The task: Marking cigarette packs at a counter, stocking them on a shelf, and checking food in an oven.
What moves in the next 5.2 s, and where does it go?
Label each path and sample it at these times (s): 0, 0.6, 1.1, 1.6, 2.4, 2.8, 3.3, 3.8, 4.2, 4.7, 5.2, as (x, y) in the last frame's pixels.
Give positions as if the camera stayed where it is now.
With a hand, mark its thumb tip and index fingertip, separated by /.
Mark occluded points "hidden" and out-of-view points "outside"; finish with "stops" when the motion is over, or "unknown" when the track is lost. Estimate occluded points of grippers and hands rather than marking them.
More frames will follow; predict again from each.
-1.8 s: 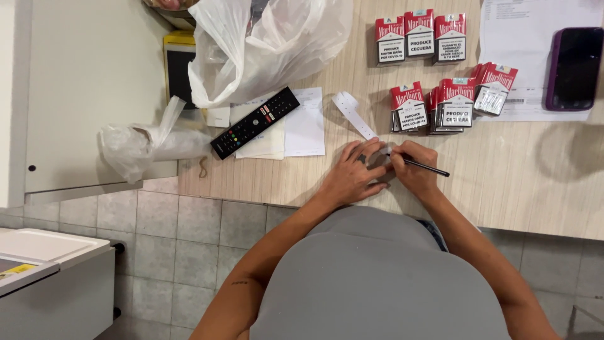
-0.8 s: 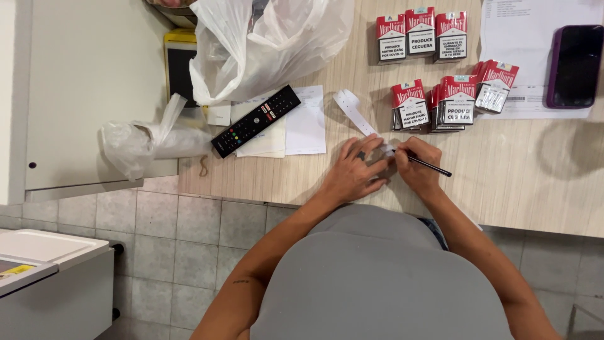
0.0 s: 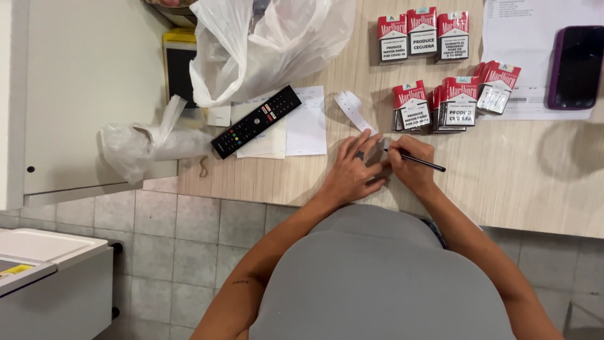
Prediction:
black pen: (418, 160) (418, 160) (419, 160) (420, 160) (439, 182) (432, 182) (435, 187) (440, 182) stops
white label strip: (368, 129) (368, 130) (367, 131) (368, 130) (397, 161) (406, 169) (405, 167) (407, 163) (410, 163) (411, 163) (408, 158)
left hand: (388, 178)/(382, 167) (388, 178)/(381, 167) (388, 178)/(381, 168) (389, 179)/(381, 168) (403, 167)/(392, 150) (399, 160)/(397, 160) (401, 152)/(394, 153) (445, 52)/(446, 48) (459, 29)/(474, 27) (450, 41)/(461, 40) (407, 121)/(412, 119)
right hand: (390, 147)/(390, 149) (393, 145)/(391, 147) (395, 144)/(394, 148) (397, 144)/(395, 147) (417, 168)/(419, 161) (418, 169)/(415, 167) (419, 174)/(416, 170) (425, 171)/(422, 166) (427, 167)/(424, 164) stops

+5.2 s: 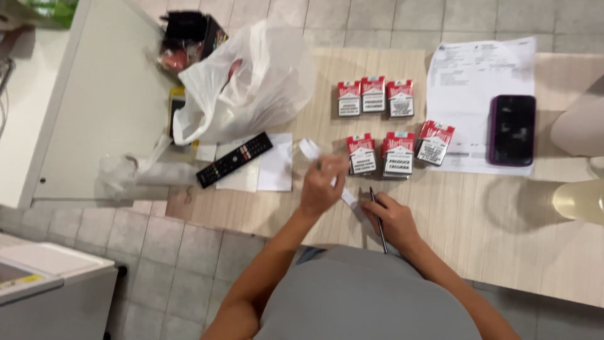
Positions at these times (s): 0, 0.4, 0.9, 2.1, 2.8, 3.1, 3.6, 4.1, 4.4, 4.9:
white label strip: (351, 200) (346, 203) (343, 204) (353, 197) (353, 197) (352, 199) (342, 203) (339, 207) (342, 208) (350, 203)
left hand: (344, 167)/(347, 166) (347, 203)/(342, 189) (345, 201)/(344, 198) (373, 96)/(374, 96) (363, 103)/(373, 100) (342, 115)/(349, 109) (345, 204)/(337, 190) (334, 194)/(334, 191) (326, 168)/(327, 166) (346, 99)/(345, 100)

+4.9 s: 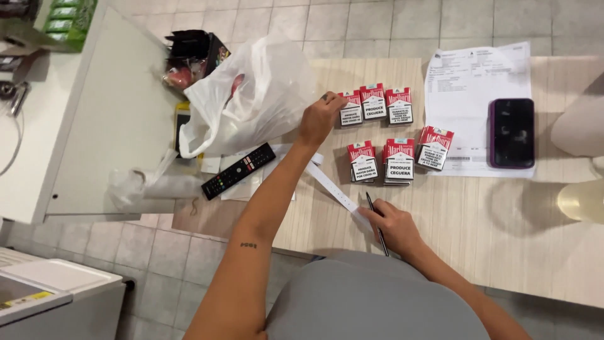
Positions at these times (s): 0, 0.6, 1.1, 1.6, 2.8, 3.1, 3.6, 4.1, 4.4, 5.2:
black pen: (377, 225) (377, 222) (377, 224) (390, 204) hidden hidden (297, 156) stops
white label strip: (351, 207) (352, 204) (348, 206) (330, 238) stops
red Marlboro pack: (350, 109) (350, 109) (350, 109) (350, 109) (350, 109) (356, 112) (358, 112) (358, 115) (351, 110) (393, 241)
red Marlboro pack: (374, 102) (374, 102) (374, 102) (374, 102) (374, 102) (374, 102) (375, 108) (373, 113) (372, 111) (482, 301)
red Marlboro pack: (399, 106) (399, 106) (399, 106) (399, 106) (399, 106) (392, 107) (394, 105) (394, 112) (395, 109) (506, 307)
left hand: (345, 105)/(344, 106) (345, 109)/(346, 111) (329, 98)/(344, 85) (382, 224)/(385, 203) (321, 128)/(328, 114) (352, 142)/(360, 87) (360, 134)/(363, 95) (362, 117)/(358, 98) (353, 116)/(349, 104) (392, 230)/(404, 212)
right hand: (373, 214)/(362, 212) (374, 214)/(360, 211) (372, 213)/(361, 210) (399, 175)/(396, 167) (400, 131)/(399, 97) (390, 142)/(372, 82) (386, 130)/(378, 87) (389, 113)/(381, 94) (379, 111)/(379, 96) (512, 317)/(530, 306)

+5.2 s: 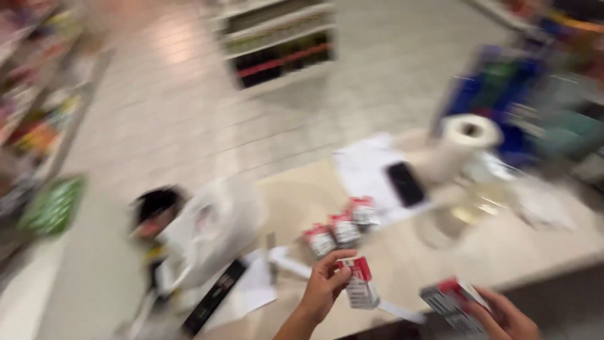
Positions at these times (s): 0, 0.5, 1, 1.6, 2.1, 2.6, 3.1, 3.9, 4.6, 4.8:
red Marlboro pack: (359, 282) outside outside hidden hidden hidden hidden hidden hidden hidden
red Marlboro pack: (443, 302) outside outside hidden hidden hidden hidden hidden hidden hidden
red Marlboro pack: (467, 304) outside outside hidden hidden hidden hidden hidden hidden hidden
left hand: (352, 270)/(354, 255) outside outside unknown
right hand: (465, 303)/(470, 289) outside outside unknown

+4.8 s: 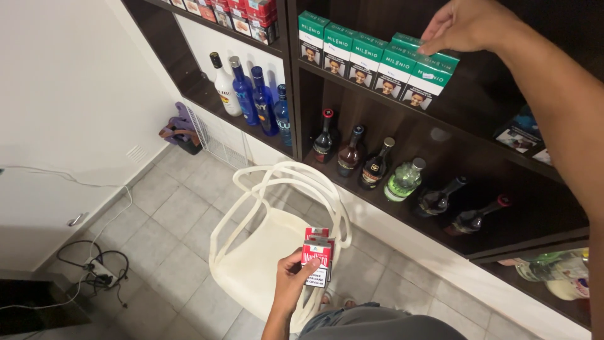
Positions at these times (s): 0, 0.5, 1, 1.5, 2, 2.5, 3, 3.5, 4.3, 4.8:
red Marlboro pack: (315, 265) (313, 264) (317, 260) (332, 265) (315, 275) (311, 274) (317, 272) (397, 283) (385, 265) (406, 262)
red Marlboro pack: (321, 246) (319, 245) (325, 242) (343, 248) (323, 256) (319, 255) (325, 252) (411, 262) (395, 243) (418, 242)
red Marlboro pack: (317, 234) (315, 233) (321, 232) (338, 234) (318, 244) (315, 243) (320, 240) (405, 232) (539, 116) (566, 106)
pair of black and blue Milenio packs: (525, 135) (525, 135) (525, 135) (550, 135) (488, 106) (478, 105) stops
left hand: (320, 260)/(322, 259) (318, 258)/(320, 258) (322, 256)/(326, 253) (339, 262)/(341, 259) (320, 271)/(324, 266) (316, 269)/(319, 267) (321, 266)/(324, 264) (402, 295)/(392, 283) (388, 272)/(385, 265) (408, 270)/(399, 266)
right hand: (420, 53)/(425, 45) (425, 44)/(429, 39) (574, 139)/(576, 104) (564, 128)/(579, 113) (499, 101)/(507, 82) (487, 100)/(496, 81) (484, 99)/(496, 78) (418, 229)/(399, 214) (548, 116)/(548, 99) (560, 133)/(584, 107)

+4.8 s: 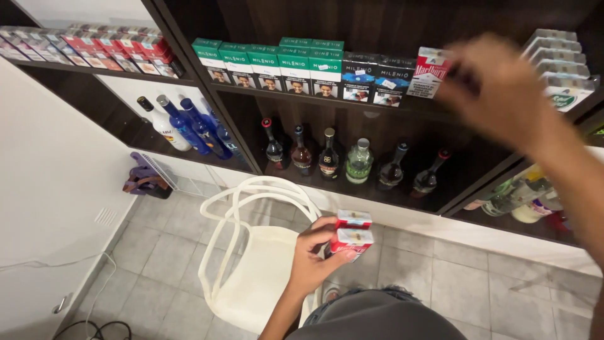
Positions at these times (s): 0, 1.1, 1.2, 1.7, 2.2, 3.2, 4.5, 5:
red Marlboro pack: (351, 244) (348, 223) (349, 223) (393, 190) (474, 79) (476, 82) hidden hidden
red Marlboro pack: (353, 222) (430, 90) (431, 87) (432, 89) (433, 85) (435, 86) hidden hidden
left hand: (354, 251)/(347, 249) (351, 226)/(352, 217) (352, 227)/(352, 219) (400, 199)/(396, 185) (440, 105)/(436, 58) (431, 104)/(453, 19) outside unknown
right hand: (438, 86)/(446, 59) (439, 80)/(444, 63) (438, 79)/(443, 61) (410, 192)/(397, 147) (486, 75)/(489, 63) (508, 119)/(518, 84) outside unknown

